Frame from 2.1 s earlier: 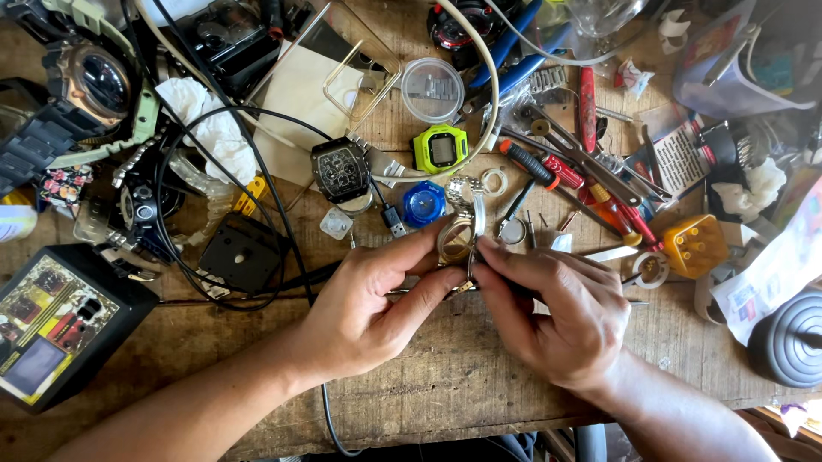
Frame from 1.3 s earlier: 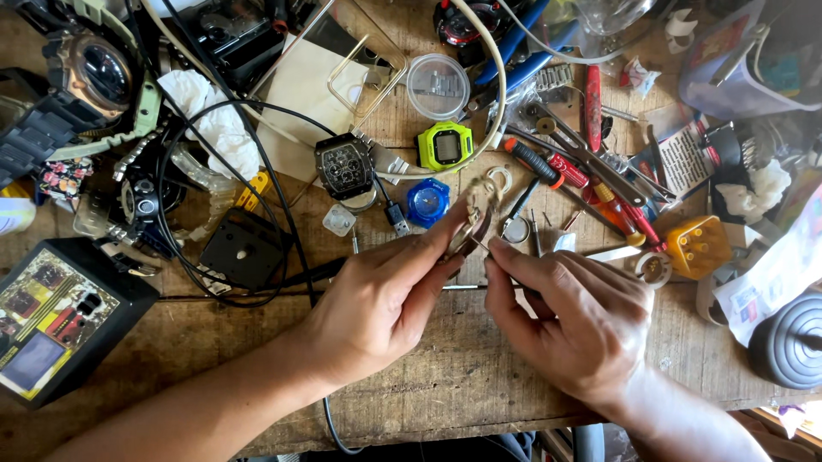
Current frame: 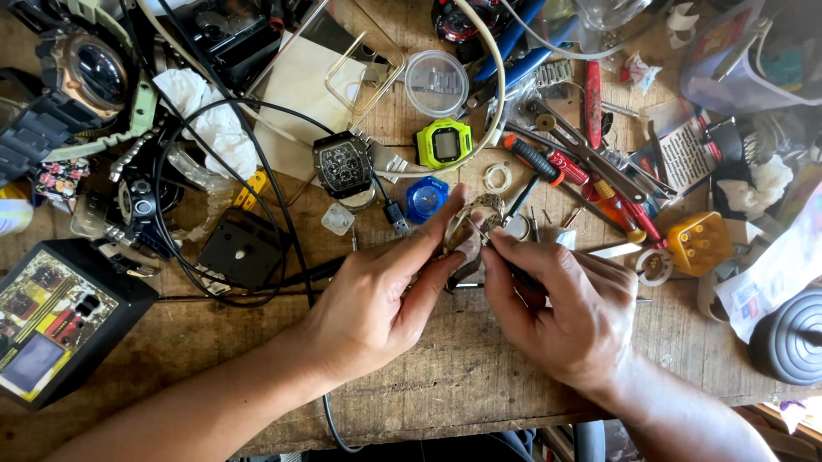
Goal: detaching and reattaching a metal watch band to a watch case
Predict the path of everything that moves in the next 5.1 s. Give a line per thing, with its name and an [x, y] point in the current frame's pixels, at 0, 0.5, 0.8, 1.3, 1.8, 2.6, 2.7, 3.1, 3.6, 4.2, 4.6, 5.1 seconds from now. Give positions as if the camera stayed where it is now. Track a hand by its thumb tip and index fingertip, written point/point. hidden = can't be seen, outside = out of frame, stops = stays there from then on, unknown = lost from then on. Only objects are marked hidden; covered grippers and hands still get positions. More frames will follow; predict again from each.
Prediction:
metal watch with link band: [462, 228] [463, 230] [462, 227] [455, 226] [461, 227] [461, 227] [456, 226] [457, 226] [459, 228] [458, 227] [467, 235] [478, 262]
small black screwdriver: [519, 273] [518, 274] [513, 275] [511, 276] [515, 274] [506, 277] [508, 274] [502, 277] [504, 280] [519, 266] [534, 248] [549, 257]
left hand: [459, 265]/[460, 191] [455, 267]/[460, 194] [456, 268]/[457, 192] [451, 264]/[452, 191] [456, 267]/[457, 190] [455, 267]/[458, 194] [455, 264]/[454, 191] [451, 267]/[454, 193] [451, 268]/[453, 193] [453, 263]/[453, 188] [446, 260]/[469, 224] [432, 257]/[466, 230]
right hand: [489, 250]/[498, 235] [489, 259]/[494, 245] [483, 254]/[492, 242] [487, 260]/[496, 245] [490, 260]/[500, 246] [477, 259]/[492, 247] [486, 259]/[503, 245] [478, 261]/[487, 247] [477, 271]/[486, 250] [499, 257]/[511, 241] [479, 262]/[510, 207] [509, 248]/[515, 229]

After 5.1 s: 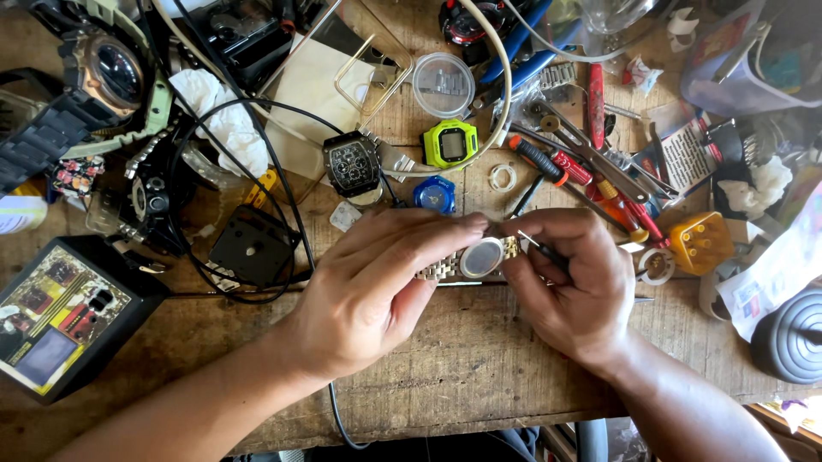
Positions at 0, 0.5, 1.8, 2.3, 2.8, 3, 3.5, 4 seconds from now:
metal watch with link band: [482, 258] [484, 257] [481, 279] [487, 271] [488, 264] [484, 265] [455, 236] [474, 255]
small black screwdriver: [551, 254] [557, 257] [533, 271] [540, 268] [554, 258] [550, 256] [548, 239] [547, 224]
left hand: [436, 252]/[471, 226] [439, 263]/[471, 223] [494, 315]/[462, 256] [494, 306]/[474, 241] [496, 303]/[484, 229] [485, 285]/[485, 230] [466, 269]/[447, 205] [473, 280]/[467, 219]
right hand: [512, 246]/[517, 227] [521, 245]/[528, 227] [487, 297]/[498, 230] [522, 263]/[514, 224] [520, 260]/[527, 226] [514, 265]/[526, 220] [576, 185]/[570, 173] [573, 195]/[565, 181]

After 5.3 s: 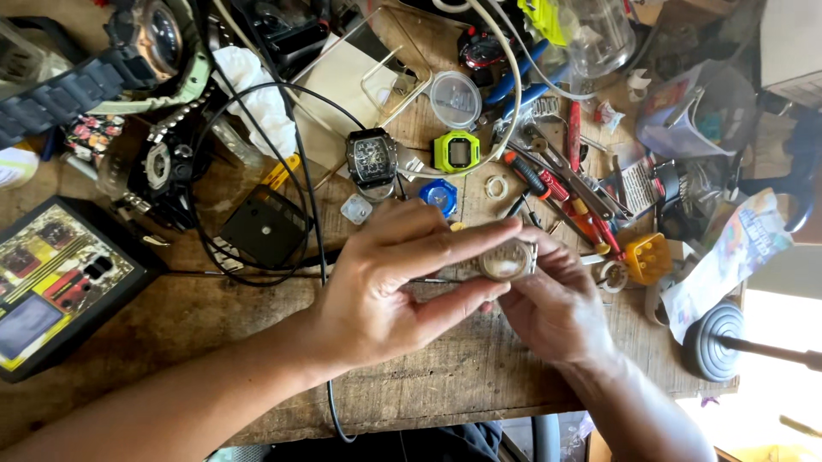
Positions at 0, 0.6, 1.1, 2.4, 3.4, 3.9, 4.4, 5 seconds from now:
small piece of white tissue: hidden [505, 290] [506, 296] [519, 265] [518, 274] [518, 280] [507, 277] [520, 268]
left hand: [500, 292]/[499, 229] [510, 280]/[509, 222] [502, 278]/[511, 222] [502, 319]/[525, 280] [498, 299]/[518, 224] [496, 289]/[508, 217] [491, 291]/[506, 220] [495, 303]/[517, 236]
right hand: [511, 266]/[503, 232] [517, 258]/[507, 239] [518, 281]/[520, 304] [522, 300]/[517, 248] [518, 271]/[504, 233] [519, 274]/[488, 223] [511, 269]/[503, 238] [524, 278]/[497, 232]

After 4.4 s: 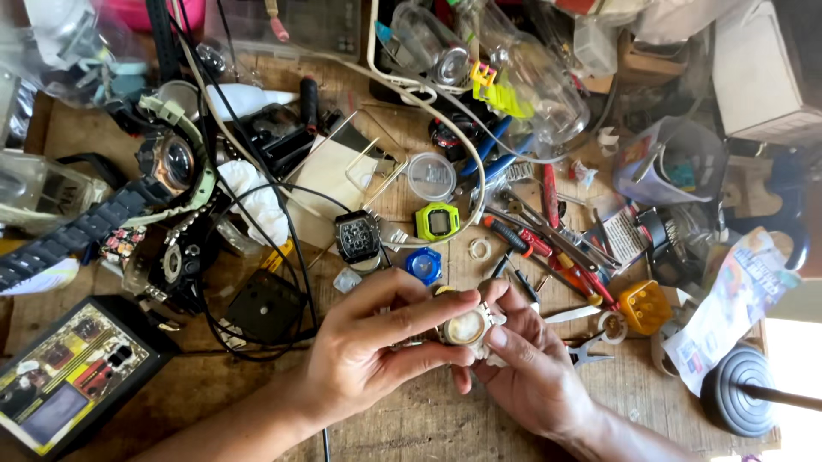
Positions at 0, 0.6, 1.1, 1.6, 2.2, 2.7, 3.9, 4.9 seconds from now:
metal watch with link band: [465, 325] [470, 336] [474, 325] [466, 317] [459, 306] [474, 333] [466, 318] [469, 328]
small piece of white tissue: [488, 340] [497, 332] [516, 320] [493, 329] [489, 328] [499, 336] [490, 336] [499, 326]
left hand: [464, 359]/[464, 296] [469, 370]/[475, 310] [470, 357]/[483, 297] [466, 347]/[471, 290] [458, 339]/[459, 271] [471, 356]/[474, 303] [468, 346]/[466, 282] [476, 358]/[475, 297]
right hand: [489, 334]/[482, 302] [496, 344]/[474, 297] [498, 330]/[493, 288] [496, 329]/[473, 297] [497, 332]/[458, 276] [497, 339]/[479, 292] [497, 334]/[465, 280] [500, 334]/[486, 305]

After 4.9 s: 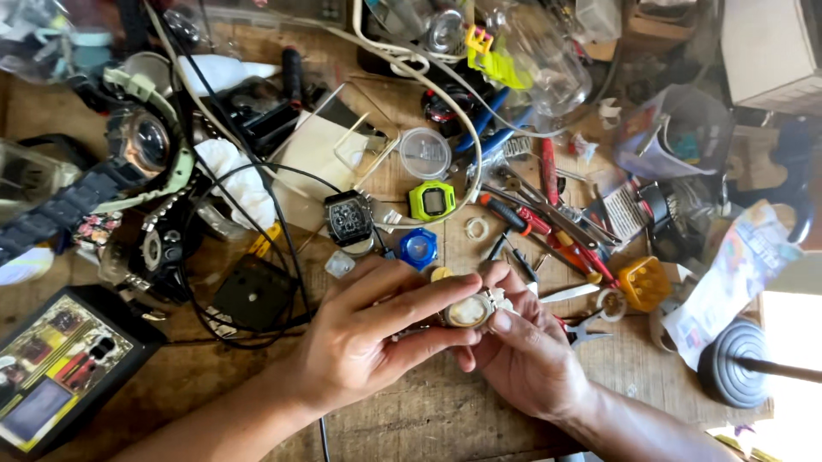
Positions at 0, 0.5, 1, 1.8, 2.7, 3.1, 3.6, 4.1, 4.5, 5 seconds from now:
small piece of white tissue: [497, 308] [488, 318] [489, 316] [487, 325] [508, 302] [500, 310] [490, 309] [497, 317] [497, 318] hidden
left hand: [474, 341]/[473, 278] [469, 337]/[466, 275] [469, 335]/[468, 276] [467, 335]/[471, 272] [473, 341]/[473, 276] [470, 335]/[471, 267] [467, 335]/[466, 276] [467, 340]/[463, 265] [476, 339]/[472, 268] [483, 347]/[490, 280]
right hand: [499, 316]/[484, 286] [501, 317]/[489, 270] [497, 312]/[490, 289] [493, 314]/[472, 271] [497, 313]/[494, 282] [492, 318]/[467, 278] [492, 308]/[476, 260] [497, 320]/[470, 262] [494, 317]/[470, 257] [486, 316]/[469, 279]

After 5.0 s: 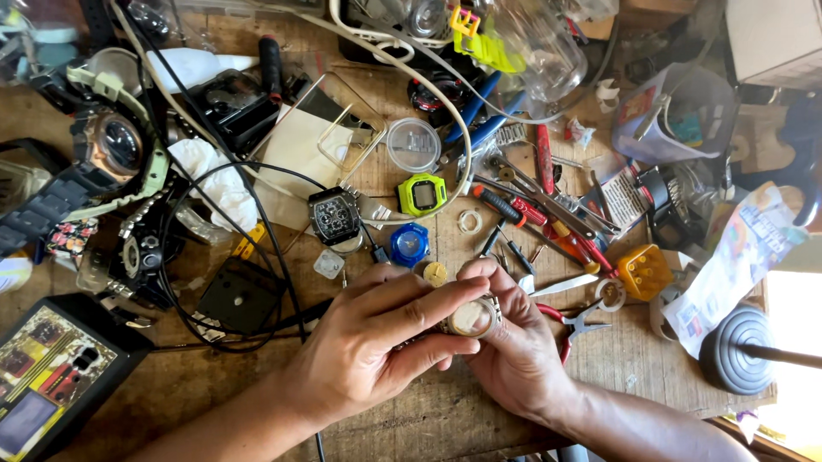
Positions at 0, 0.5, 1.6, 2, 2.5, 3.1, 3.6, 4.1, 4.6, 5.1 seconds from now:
metal watch with link band: [470, 317] [461, 314] [464, 317] [461, 300] [455, 312] [450, 298] [451, 306] [450, 311] [459, 315] [460, 314]
small piece of white tissue: hidden hidden [488, 310] [500, 290] [493, 310] [487, 288] [489, 303] [490, 308] [485, 308] [487, 298]
left hand: [472, 348]/[477, 279] [471, 344]/[469, 279] [465, 343]/[460, 292] [467, 331]/[462, 276] [457, 339]/[446, 273] [446, 337]/[433, 283] [453, 344]/[443, 271] [453, 349]/[450, 272] [462, 346]/[458, 281] [465, 345]/[462, 284]
right hand: [477, 313]/[460, 274] [465, 315]/[465, 287] [484, 320]/[472, 283] [495, 300]/[476, 243] [478, 329]/[456, 237] [478, 305]/[472, 237] [470, 328]/[457, 249] [471, 329]/[464, 260] [475, 323]/[469, 271] [477, 310]/[472, 273]

